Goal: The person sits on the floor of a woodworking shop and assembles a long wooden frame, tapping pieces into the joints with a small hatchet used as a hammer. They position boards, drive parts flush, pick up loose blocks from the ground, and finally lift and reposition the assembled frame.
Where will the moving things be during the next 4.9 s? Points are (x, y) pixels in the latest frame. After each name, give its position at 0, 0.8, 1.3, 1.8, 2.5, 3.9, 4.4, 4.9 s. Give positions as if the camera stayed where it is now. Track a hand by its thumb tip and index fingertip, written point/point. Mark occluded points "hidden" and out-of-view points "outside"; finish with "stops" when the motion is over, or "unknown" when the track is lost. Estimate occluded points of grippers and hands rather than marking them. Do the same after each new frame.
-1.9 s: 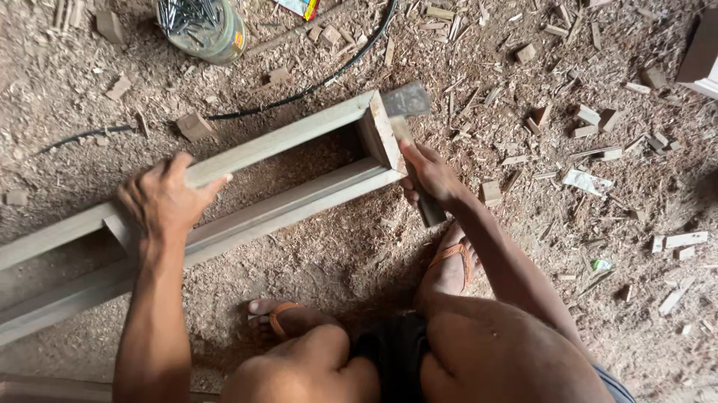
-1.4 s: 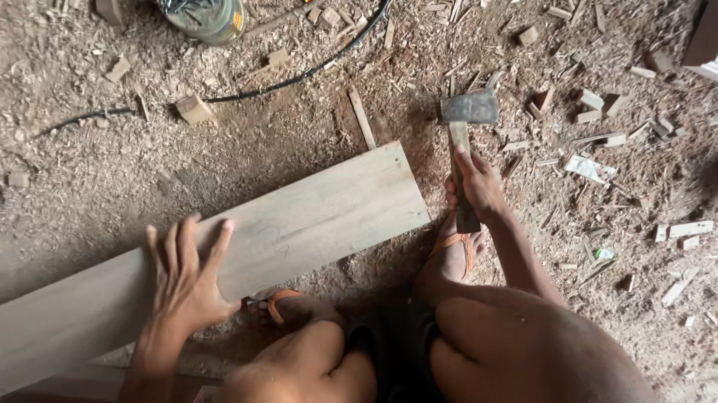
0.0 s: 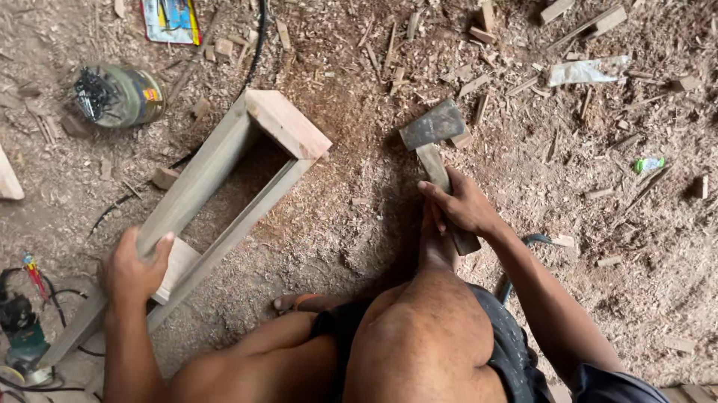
small hatchet with wooden handle: (434, 160) (437, 151) (404, 149) (400, 128) (400, 134) (392, 125) (383, 129) (388, 146)
long wooden frame: (196, 229) (211, 235) (210, 228) (216, 228) (213, 229) (215, 227) (201, 227) (213, 226)
left hand: (172, 244)/(146, 231) (284, 210)/(268, 197) (271, 198)/(269, 195) (276, 199)/(274, 197) (273, 201)/(271, 197) (282, 193)/(281, 192) (277, 189)/(274, 187) (286, 193)/(284, 187)
right hand: (423, 184)/(429, 187) (421, 174)/(435, 178) (401, 188)/(409, 183) (391, 168)/(404, 162) (394, 174)/(407, 163) (386, 169)/(396, 159) (381, 176)/(393, 167) (384, 185)/(397, 176)

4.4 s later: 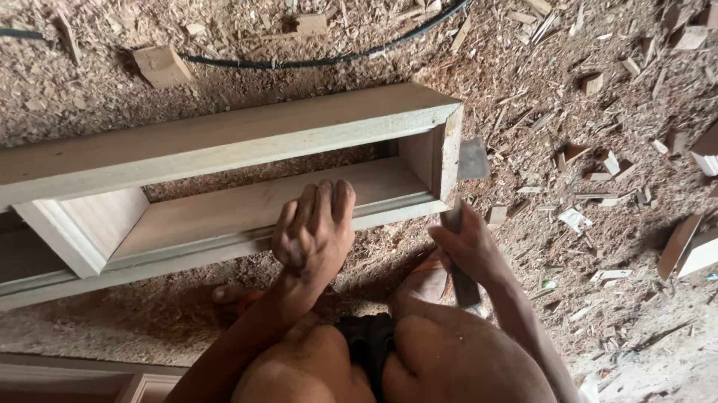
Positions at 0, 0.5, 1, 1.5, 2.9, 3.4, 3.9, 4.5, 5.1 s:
small hatchet with wooden handle: (459, 190) (468, 216) (437, 215) (524, 274) (492, 195) (468, 181) (500, 211) (461, 217) (443, 236)
long wooden frame: (230, 194) (232, 192) (239, 195) (226, 192) (234, 187) (231, 186) (227, 192) (219, 192) (201, 194)
left hand: (336, 188)/(335, 184) (329, 189)/(332, 183) (378, 197)/(425, 196) (344, 183)/(345, 167) (367, 190)/(362, 184) (370, 182)/(361, 183) (364, 185)/(359, 183) (360, 181)/(354, 179) (260, 242)/(220, 203)
right hand: (433, 228)/(444, 225) (447, 248)/(457, 243) (423, 241)/(435, 239) (486, 264)/(506, 251) (471, 213)/(477, 221) (438, 211)/(446, 202) (456, 235)/(467, 235) (440, 251)/(450, 249) (426, 266)/(429, 254)

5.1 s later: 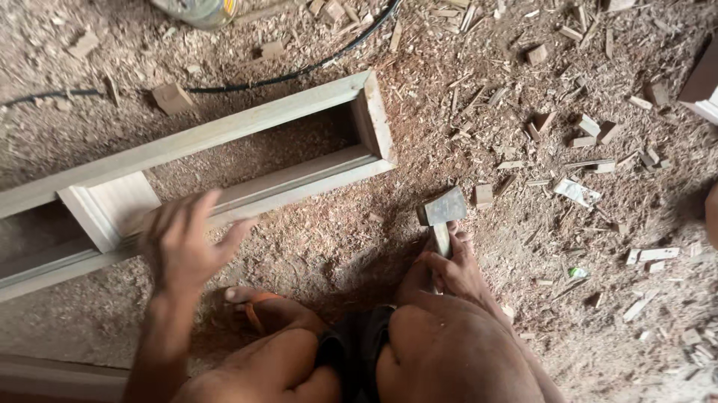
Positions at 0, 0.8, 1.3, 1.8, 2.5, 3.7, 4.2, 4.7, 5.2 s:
small hatchet with wooden handle: (442, 229) (440, 230) (431, 225) (420, 226) (427, 226) stops
long wooden frame: (196, 185) (163, 213) (165, 217) (188, 213) (170, 205) (158, 220) stops
left hand: (246, 223)/(214, 195) (135, 171)/(105, 200) (154, 175)/(137, 184) (297, 221)/(267, 112) (280, 202)/(282, 99) (242, 111)/(238, 98) (181, 14)/outside (236, 33)/(238, 34) (349, 79)/(346, 79)
right hand: (426, 258)/(431, 249) (425, 255)/(431, 246) (416, 251)/(427, 243) (408, 247)/(429, 234) (364, 164)/(374, 165) (432, 234)/(439, 240) (453, 221)/(453, 235) (448, 222)/(447, 232) (410, 228)/(427, 228)

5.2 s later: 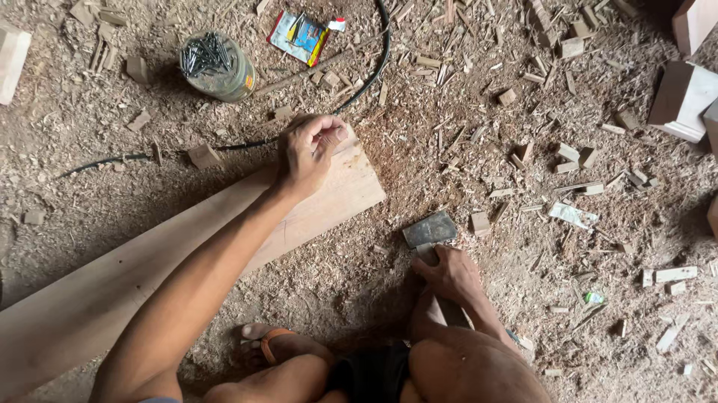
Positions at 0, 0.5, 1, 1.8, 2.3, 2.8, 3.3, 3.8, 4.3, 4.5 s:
small hatchet with wooden handle: (430, 253) (448, 161) (389, 146) (377, 117) (407, 127) (381, 148) (391, 123) (432, 222) stops
long wooden frame: (191, 246) (191, 246) (191, 246) (180, 253) (188, 249) (185, 255) (170, 254) (194, 249) stops
left hand: (343, 131)/(341, 131) (347, 135)/(342, 132) (338, 136)/(342, 127) (305, 135)/(313, 94) (308, 138)/(318, 99) (312, 139)/(316, 98) (334, 128)/(333, 111) (346, 117)/(342, 119) (160, 75)/(158, 68) (190, 71)/(183, 63)
right hand: (415, 260)/(432, 260) (417, 176)/(418, 175) (379, 158)/(382, 143) (386, 148)/(393, 136) (381, 145)/(388, 131) (377, 153)/(382, 136) (402, 153)/(415, 141) (419, 224)/(432, 241) stops

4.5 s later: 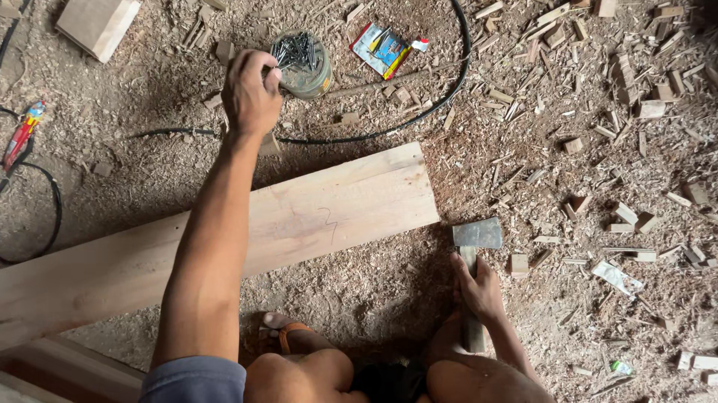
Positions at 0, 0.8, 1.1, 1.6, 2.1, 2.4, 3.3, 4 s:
small hatchet with wooden handle: (469, 256) (468, 257) (467, 256) (469, 255) (468, 255) (500, 246) (482, 262) (480, 309)
long wooden frame: (247, 229) (247, 229) (247, 229) (247, 229) (247, 229) (247, 229) (247, 229) (277, 228)
small metal nail: hidden hidden hidden (295, 71) (427, 209) (431, 212) (426, 206) hidden
left hand: (276, 66)/(274, 59) (271, 75)/(272, 64) (271, 79)/(275, 65) (287, 80)/(290, 71) (427, 208)/(422, 204) (430, 213)/(425, 206) (420, 209)/(422, 208) (328, 208)/(348, 161)
right hand: (455, 257)/(461, 275) (456, 259)/(462, 275) (455, 259)/(461, 275) (454, 258)/(461, 275) (456, 258)/(459, 274) (479, 261)/(486, 259) (467, 260)/(479, 236) (456, 357)/(464, 315)

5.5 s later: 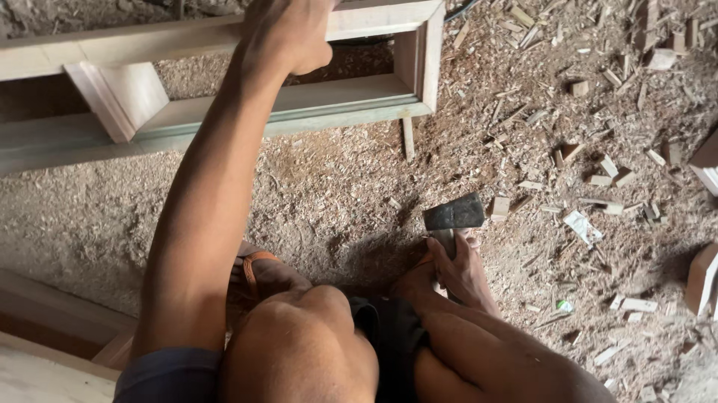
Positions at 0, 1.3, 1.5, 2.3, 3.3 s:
small hatchet with wooden handle: (447, 232) (440, 237) (450, 235) (549, 269) (488, 201)
long wooden frame: (219, 84) (245, 156) (257, 153) (235, 155) (232, 156)
left hand: (337, 54)/(323, 1) (413, 180)/(438, 61) (419, 138)/(427, 41) (387, 68)/(379, 101) (380, 80)/(373, 106)
right hand: (433, 244)/(440, 244) (431, 246)/(434, 246) (435, 239)/(446, 230) (480, 206)/(484, 204) (473, 191)/(488, 166)

